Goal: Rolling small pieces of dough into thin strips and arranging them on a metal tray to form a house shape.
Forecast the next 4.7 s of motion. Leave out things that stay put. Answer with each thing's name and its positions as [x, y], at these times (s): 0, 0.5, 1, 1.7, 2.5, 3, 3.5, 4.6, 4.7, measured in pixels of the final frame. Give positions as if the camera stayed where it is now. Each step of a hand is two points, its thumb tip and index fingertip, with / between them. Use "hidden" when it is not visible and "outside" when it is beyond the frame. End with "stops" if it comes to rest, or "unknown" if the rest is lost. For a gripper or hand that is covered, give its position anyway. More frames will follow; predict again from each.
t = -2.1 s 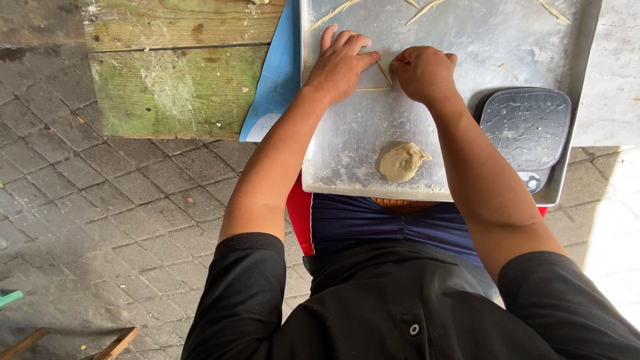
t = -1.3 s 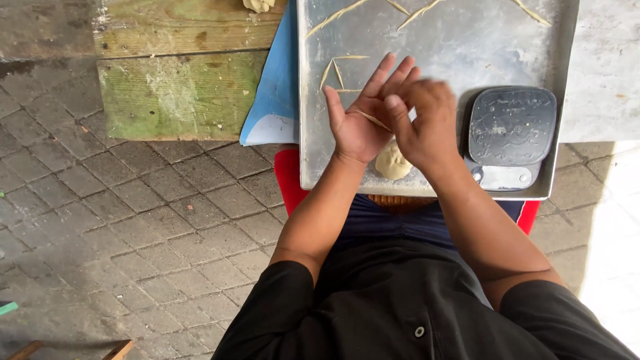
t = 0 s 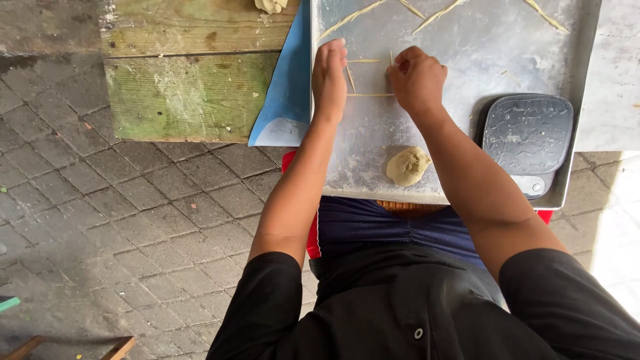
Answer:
thin dough strip: [391, 58] [386, 65] [385, 70] [388, 79] [387, 76] [389, 76] stops
lump of dough: [407, 166] [407, 166] [407, 166] [407, 166] [407, 166] [407, 166] [407, 166] [424, 165] [426, 166]
left hand: [331, 49]/[345, 41] [360, 54]/[363, 44] [357, 58]/[358, 47] [353, 77]/[384, 59] [355, 76]/[374, 63] [365, 82]/[383, 72] [381, 120]/[399, 103] [433, 166]/[432, 158] [434, 168]/[433, 158]
right hand: [394, 69]/[397, 65] [391, 75]/[392, 68] [390, 79]/[391, 72] [406, 67]/[397, 83] [399, 69]/[395, 75] [397, 70]/[392, 82] [429, 118]/[435, 126] [452, 161]/[451, 165] [470, 160]/[467, 160]

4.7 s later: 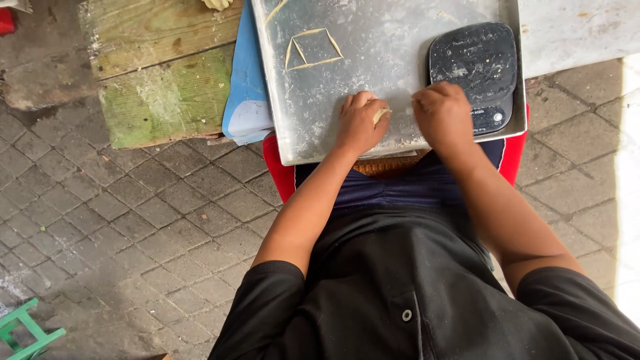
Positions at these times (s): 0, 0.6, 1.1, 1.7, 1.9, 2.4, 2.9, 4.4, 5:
thin dough strip: hidden [396, 105] [374, 119] [343, 139] hidden hidden hidden [293, 79] [286, 79]
lump of dough: [378, 116] [377, 116] [376, 114] [365, 119] stops
left hand: [386, 116]/[384, 107] [386, 121]/[383, 105] [385, 121]/[383, 97] [303, 103]/[355, 72] [351, 108]/[372, 63] [355, 72]/[359, 43] [331, 74]/[362, 32] [301, 84]/[300, 86] [289, 83]/[287, 84]
right hand: [417, 101]/[413, 101] [393, 112]/[394, 102] [482, 74]/[472, 82] [371, 120]/[362, 104] [351, 78]/[390, 38] [385, 67]/[417, 8] [360, 71]/[398, 22] [338, 120]/[344, 108] [371, 145]/[375, 134]

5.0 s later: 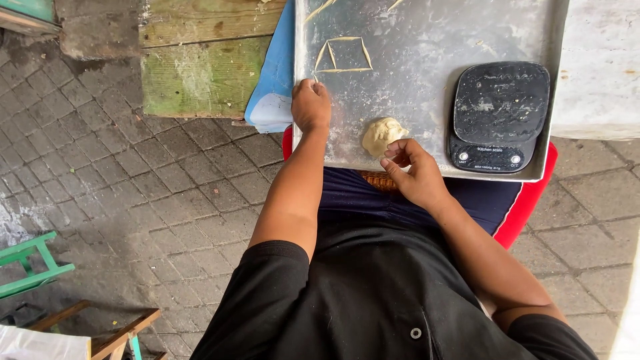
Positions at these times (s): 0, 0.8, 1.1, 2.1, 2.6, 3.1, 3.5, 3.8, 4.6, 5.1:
left hand: [318, 85]/[316, 85] [316, 85]/[315, 76] [305, 90]/[308, 79] [302, 96]/[312, 82] [303, 97]/[314, 82] [303, 98]/[313, 82] [304, 108]/[311, 96] [303, 107]/[310, 94] [304, 92]/[313, 74] [302, 93]/[313, 73]
right hand: [383, 162]/[390, 152] [383, 167]/[389, 157] [384, 165]/[390, 156] [327, 142]/[330, 122] [320, 122]/[320, 91] [315, 120]/[317, 91] [320, 110]/[318, 81] [318, 110]/[318, 82] [312, 129]/[308, 102] [311, 129]/[310, 97]

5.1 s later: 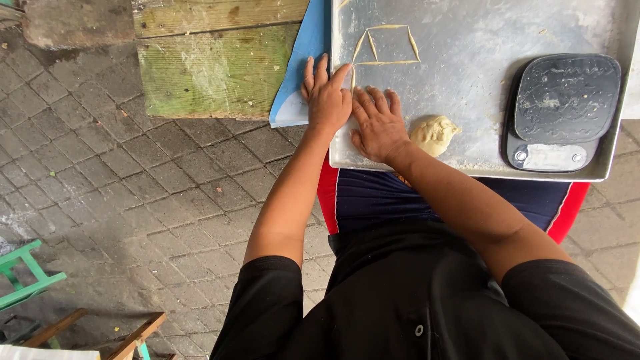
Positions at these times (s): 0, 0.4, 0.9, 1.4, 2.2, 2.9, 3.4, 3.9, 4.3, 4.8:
thin dough strip: hidden hidden hidden hidden hidden hidden [457, 165] [457, 176] [483, 158] hidden
lump of dough: [433, 135] [433, 135] [433, 135] [440, 136] [450, 139] [455, 147] [455, 147] [455, 147] [455, 147] [438, 140]
left hand: [340, 92]/[352, 70] [340, 94]/[351, 70] [340, 94]/[350, 67] [430, 143]/[440, 111] [455, 143]/[454, 125] [456, 156]/[463, 145] [456, 164]/[457, 158] [450, 174]/[448, 168] [455, 162]/[458, 154] [444, 170]/[442, 145]
right hand: [352, 133]/[350, 97] [353, 110]/[357, 84] [356, 109]/[358, 81] [461, 133]/[457, 125] [494, 133]/[492, 131] [536, 128]/[543, 125] [460, 165]/[459, 167] [461, 180]/[466, 180] [477, 162]/[481, 155] [577, 116]/[578, 118]

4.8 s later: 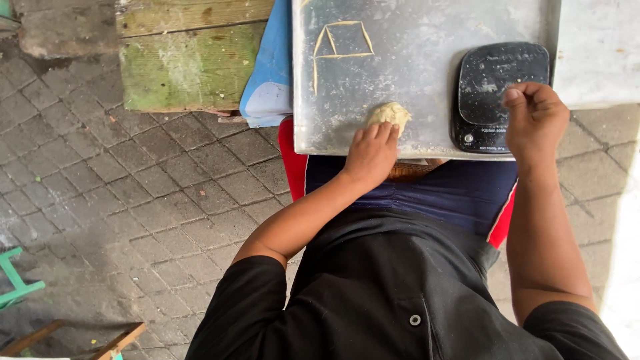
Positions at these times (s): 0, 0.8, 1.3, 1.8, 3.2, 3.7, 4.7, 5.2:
thin dough strip: hidden hidden hidden hidden hidden [394, 92] [321, 92] [322, 89]
left hand: [399, 149]/[396, 125] [389, 130]/[385, 128] [384, 102]/[409, 95] [393, 105]/[428, 60] [360, 85]/[428, 39] [330, 69]/[414, 42] [307, 95]/[316, 86] [316, 94]/[314, 92]
right hand: [507, 90]/[508, 92] [448, 129]/[451, 123] [393, 140]/[398, 130] [433, 70]/[490, 25] [414, 59]/[473, 15] [477, 38]/[452, 20] [331, 92]/[336, 91] [332, 89]/[336, 90]

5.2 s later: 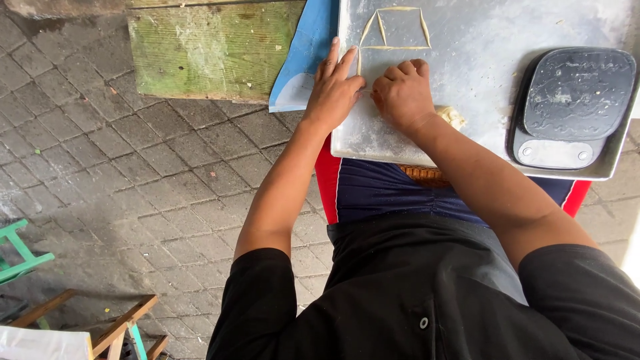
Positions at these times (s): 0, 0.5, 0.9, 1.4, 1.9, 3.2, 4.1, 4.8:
thin dough strip: [366, 90] [364, 92] [376, 91] [378, 93] [375, 91] [384, 96] stops
lump of dough: [450, 118] [450, 118] [450, 118] [450, 118] [450, 118] [455, 130] [451, 129] [450, 132]
left hand: [358, 94]/[356, 92] [356, 91]/[356, 91] [358, 89]/[354, 95] [359, 90]/[356, 94] [359, 90]/[357, 92] [456, 143]/[460, 102] [457, 143]/[461, 103] [450, 139]/[453, 107]
right hand: [375, 89]/[380, 91] [374, 90]/[378, 90] [386, 94]/[381, 84] [390, 99]/[392, 90] [390, 89]/[391, 88] [485, 128]/[489, 122] [466, 124]/[464, 116] [568, 117]/[568, 113]

